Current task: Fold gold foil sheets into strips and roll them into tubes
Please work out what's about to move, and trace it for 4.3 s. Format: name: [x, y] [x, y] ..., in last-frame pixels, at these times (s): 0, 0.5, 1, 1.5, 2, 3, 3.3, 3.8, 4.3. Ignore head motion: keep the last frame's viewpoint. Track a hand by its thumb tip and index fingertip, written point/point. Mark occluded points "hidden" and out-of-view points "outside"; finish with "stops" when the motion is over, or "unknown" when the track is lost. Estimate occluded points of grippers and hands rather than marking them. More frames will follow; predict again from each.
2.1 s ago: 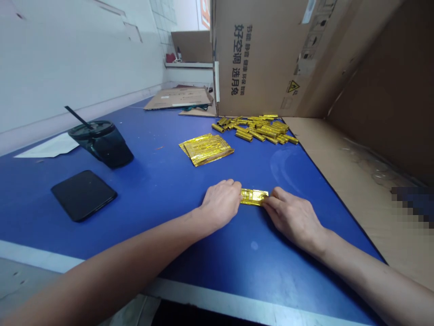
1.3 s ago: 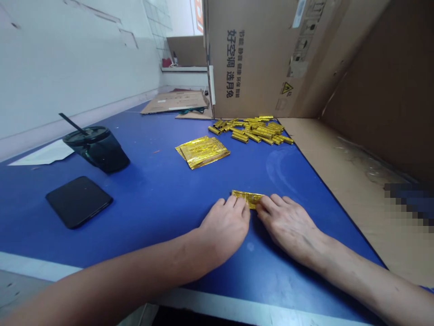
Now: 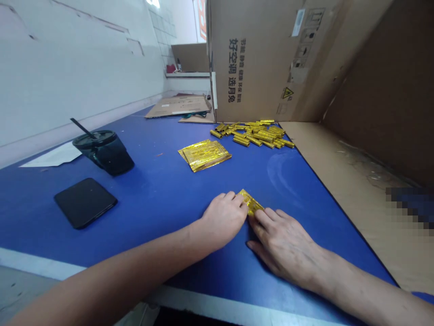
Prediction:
folded gold foil strip: [251, 204] [251, 204] [250, 205] [247, 205] [247, 204] [255, 213] [255, 220] [255, 222] [256, 223]
left hand: [241, 213]/[243, 211] [243, 224]/[248, 207] [243, 230]/[245, 208] [240, 204]/[237, 190] [244, 206]/[238, 204] [250, 208]/[248, 207] [250, 212]/[248, 214] [252, 210]/[250, 216] [250, 208]/[251, 218]
right hand: [251, 241]/[253, 231] [249, 246]/[247, 228] [248, 257]/[246, 234] [241, 293]/[229, 230] [244, 295]/[231, 232] [264, 204]/[272, 214] [259, 212]/[262, 216] [261, 212]/[263, 222] [262, 210]/[263, 225]

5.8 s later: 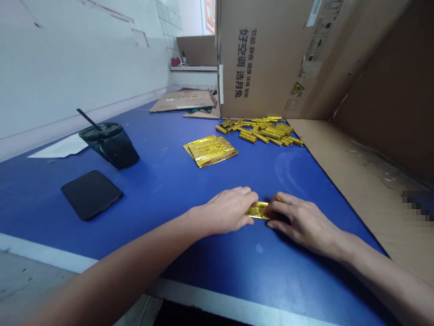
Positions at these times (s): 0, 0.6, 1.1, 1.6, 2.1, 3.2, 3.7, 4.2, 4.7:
folded gold foil strip: [259, 210] [258, 207] [257, 206] [257, 206] [259, 211] [266, 205] stops
left hand: [254, 221]/[252, 210] [250, 206]/[250, 210] [245, 203]/[250, 206] [246, 203]/[251, 203] [250, 215]/[249, 210] [275, 259]/[268, 218] [277, 260]/[268, 217] stops
right hand: [271, 220]/[268, 217] [272, 209]/[265, 211] [272, 205]/[267, 209] [270, 204]/[265, 203] [268, 201]/[267, 190] [270, 194]/[275, 172] [269, 200]/[265, 184] [268, 199]/[268, 181] [268, 195]/[270, 178]

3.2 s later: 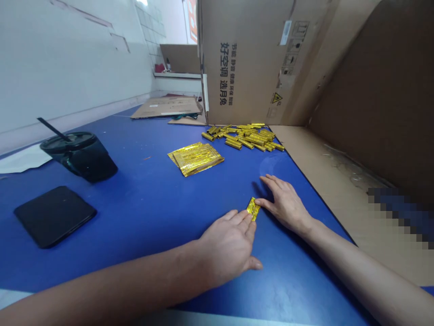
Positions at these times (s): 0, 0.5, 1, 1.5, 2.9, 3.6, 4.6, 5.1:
folded gold foil strip: [252, 211] [253, 210] [254, 209] [253, 210] [252, 213] [248, 202] stops
left hand: [263, 267]/[255, 224] [265, 268]/[255, 224] [264, 267]/[256, 223] [267, 267]/[258, 223] [268, 285]/[257, 230] [254, 237]/[244, 207] [252, 261]/[244, 209] [251, 260]/[243, 210]
right hand: [256, 199]/[259, 178] [256, 206]/[252, 190] [255, 205]/[254, 187] [254, 201]/[256, 184] unknown

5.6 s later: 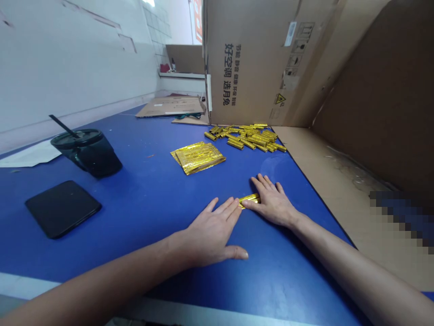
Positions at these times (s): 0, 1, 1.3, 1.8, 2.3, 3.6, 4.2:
right hand: [244, 201]/[251, 179] [254, 193]/[255, 179] [253, 193]/[255, 179] [253, 193]/[256, 179] [252, 193]/[256, 178] [248, 191]/[254, 178] [261, 191]/[256, 179]

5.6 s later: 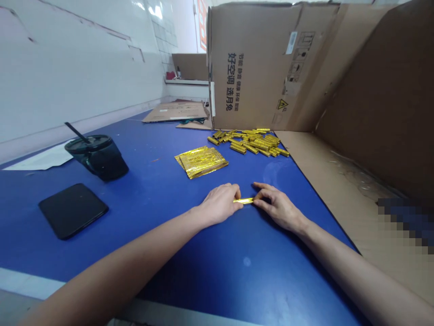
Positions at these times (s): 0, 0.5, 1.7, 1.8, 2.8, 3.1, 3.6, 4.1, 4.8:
left hand: [241, 205]/[239, 200] [240, 202]/[242, 202] [255, 204]/[250, 202] [254, 206]/[248, 205] [234, 185]/[239, 187] [247, 204]/[252, 199] [241, 190]/[244, 187] [237, 183]/[238, 181] [242, 183]/[240, 193]
right hand: [255, 201]/[255, 205] [257, 198]/[257, 199] [247, 208]/[256, 221] [246, 209]/[255, 222] [252, 202]/[251, 207] [246, 209]/[255, 222] [250, 204]/[259, 220] stops

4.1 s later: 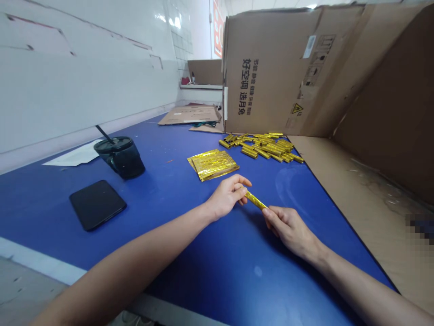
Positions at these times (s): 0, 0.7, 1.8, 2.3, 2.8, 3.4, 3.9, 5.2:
folded gold foil strip: [256, 200] [254, 199] [252, 202] [254, 209] [252, 202] [255, 209] [254, 205] [256, 203]
left hand: [249, 188]/[250, 186] [255, 189]/[252, 199] [260, 201]/[255, 201] [264, 203]/[260, 215] [250, 187]/[252, 200] [256, 213]/[264, 212] [251, 195]/[251, 195] [250, 188]/[243, 209]

